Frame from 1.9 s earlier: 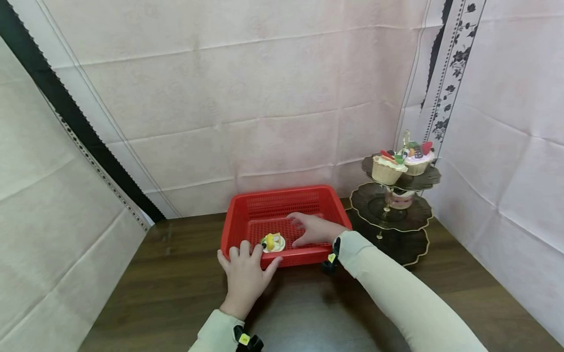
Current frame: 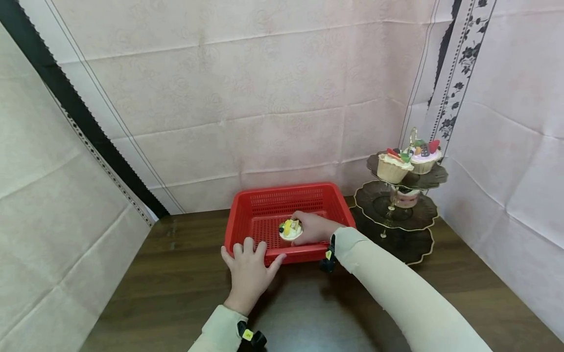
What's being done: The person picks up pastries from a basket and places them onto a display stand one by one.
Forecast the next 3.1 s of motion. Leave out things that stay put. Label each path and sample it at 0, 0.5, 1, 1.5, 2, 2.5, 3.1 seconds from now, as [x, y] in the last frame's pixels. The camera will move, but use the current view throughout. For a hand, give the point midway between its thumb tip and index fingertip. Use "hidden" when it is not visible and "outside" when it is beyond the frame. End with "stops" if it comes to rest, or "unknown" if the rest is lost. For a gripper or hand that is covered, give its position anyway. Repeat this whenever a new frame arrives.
cupcake with white cream and yellow fruit topping: [290, 231] [309, 221] [335, 205] [365, 199] [380, 203] [385, 205] [387, 205]
right hand: [288, 233] [305, 221] [333, 204] [363, 194] [379, 197] [384, 198] [390, 199]

